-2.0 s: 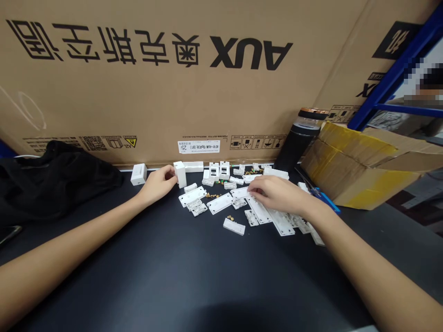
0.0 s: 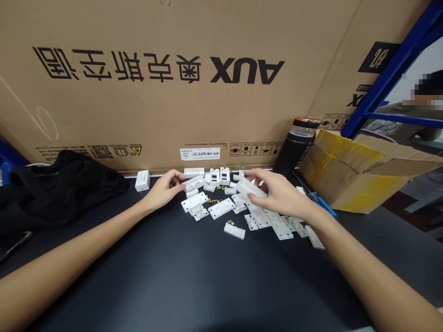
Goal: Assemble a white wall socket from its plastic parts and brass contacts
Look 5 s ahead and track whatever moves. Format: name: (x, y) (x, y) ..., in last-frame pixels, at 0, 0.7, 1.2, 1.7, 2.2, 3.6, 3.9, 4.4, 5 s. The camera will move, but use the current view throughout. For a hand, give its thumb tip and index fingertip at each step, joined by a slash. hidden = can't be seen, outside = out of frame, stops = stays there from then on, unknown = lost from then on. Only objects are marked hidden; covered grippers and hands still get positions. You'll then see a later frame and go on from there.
white socket faceplate with cutouts: (251, 190) (222, 246) (226, 243) (221, 247) stops
small white rectangular block: (235, 231) (235, 231) (234, 227) (233, 220) (238, 220) stops
small white perforated terminal block: (201, 214) (201, 214) (201, 214) (201, 214) (201, 213) (207, 217) (211, 219) stops
left hand: (185, 184)/(183, 180) (179, 187)/(172, 188) (210, 254)/(217, 243) (208, 236)/(209, 241) (197, 213)/(202, 211) (206, 218)/(208, 216) (206, 219)/(211, 215) (206, 215)/(211, 212) (204, 206)/(206, 205)
right hand: (250, 195)/(243, 176) (224, 248)/(216, 229) (239, 227)/(234, 229) (241, 216)/(238, 220) (242, 213)/(238, 218) (238, 214)/(235, 215) (243, 203)/(241, 204) (243, 201)/(240, 204) (240, 205)/(236, 209)

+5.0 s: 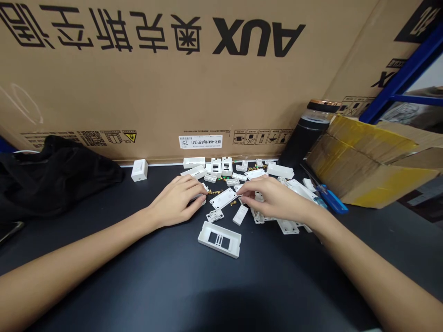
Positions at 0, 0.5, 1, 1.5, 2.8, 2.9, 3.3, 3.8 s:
right hand: (243, 198)/(240, 202) (256, 182)/(247, 184) (264, 188)/(259, 187) (264, 198)/(261, 193) (244, 184)/(240, 183) (247, 185)/(245, 185) (276, 170)/(262, 169) (289, 172)/(275, 171)

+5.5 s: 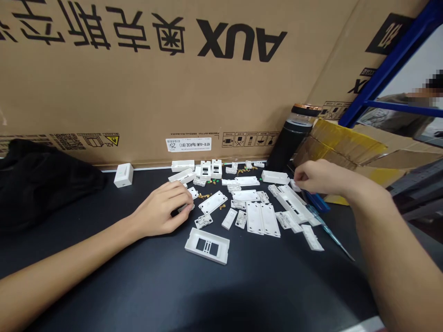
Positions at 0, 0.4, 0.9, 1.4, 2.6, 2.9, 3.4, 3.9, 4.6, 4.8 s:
white socket housing with slots: (275, 177) (275, 177) (275, 177) (275, 177) (273, 172) (266, 170) (274, 143) (266, 161) (270, 178) (270, 178)
right hand: (300, 185)/(297, 186) (297, 197)/(301, 202) (279, 190)/(281, 197) (281, 189)/(271, 192) (281, 178)/(276, 178) (274, 175)/(271, 178) (282, 155)/(277, 158) (262, 165)/(257, 163) (257, 162)/(249, 166) (253, 166)/(253, 163)

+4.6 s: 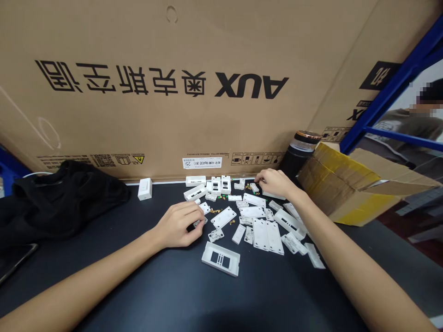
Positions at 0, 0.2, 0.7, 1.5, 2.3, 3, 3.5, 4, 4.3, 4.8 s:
small white terminal block with brass contact: (261, 180) (261, 180) (263, 182) (260, 181) (210, 222) (213, 223) (213, 223) (212, 227) (212, 230) (207, 210)
left hand: (201, 222)/(203, 225) (202, 221)/(203, 225) (201, 221)/(202, 226) (201, 221)/(203, 226) (214, 229)/(208, 216) (218, 234)/(213, 213) (218, 234)/(213, 212) (215, 241)/(212, 219) (214, 244)/(213, 222) (212, 225)/(210, 207)
right hand: (263, 180)/(256, 183) (259, 183)/(259, 180) (262, 185)/(261, 180) (260, 184)/(257, 181) (219, 226)/(210, 228) (220, 226)/(216, 230) (221, 224)/(217, 227) (220, 227)/(214, 233) (218, 231)/(215, 237) (220, 227)/(212, 218)

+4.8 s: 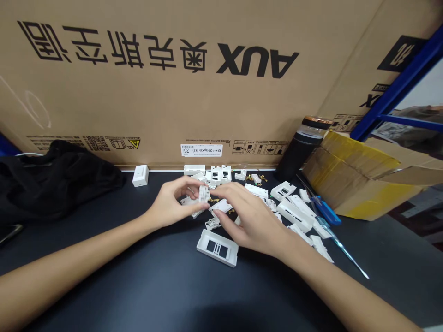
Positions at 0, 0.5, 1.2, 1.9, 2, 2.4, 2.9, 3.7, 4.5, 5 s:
small white terminal block with brass contact: (204, 195) (174, 176) (179, 181) (175, 186) (175, 188) (180, 196) stops
small white perforated terminal block: hidden hidden hidden hidden hidden hidden hidden (254, 196) (256, 190) (248, 218)
left hand: (208, 211)/(207, 191) (178, 181)/(172, 174) (181, 185)/(178, 180) (172, 190)/(172, 181) (171, 193)/(173, 182) (175, 204)/(178, 193) (185, 192)/(191, 188) (172, 185)/(171, 189) (171, 193)/(173, 198) (179, 191)/(163, 205)
right hand: (218, 211)/(208, 201) (233, 197)/(226, 193) (234, 195)/(230, 195) (222, 224)/(215, 220) (219, 229)/(214, 225) (230, 236)/(226, 228) (237, 197)/(229, 190) (256, 201)/(248, 198) (264, 197)/(256, 190) (251, 221)/(246, 218)

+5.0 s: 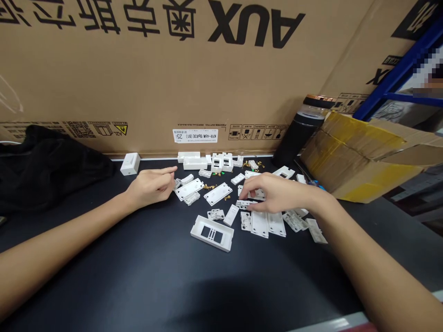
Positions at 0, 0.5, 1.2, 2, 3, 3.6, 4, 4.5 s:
white socket faceplate with cutouts: (212, 233) (212, 233) (212, 233) (212, 233) (163, 156) (161, 169) (164, 171) (164, 171)
small white perforated terminal block: (244, 204) (242, 201) (238, 203) stops
right hand: (247, 207)/(242, 204) (247, 201)/(241, 201) (242, 200)/(238, 206) (248, 202)/(244, 210) (244, 199)/(247, 204) stops

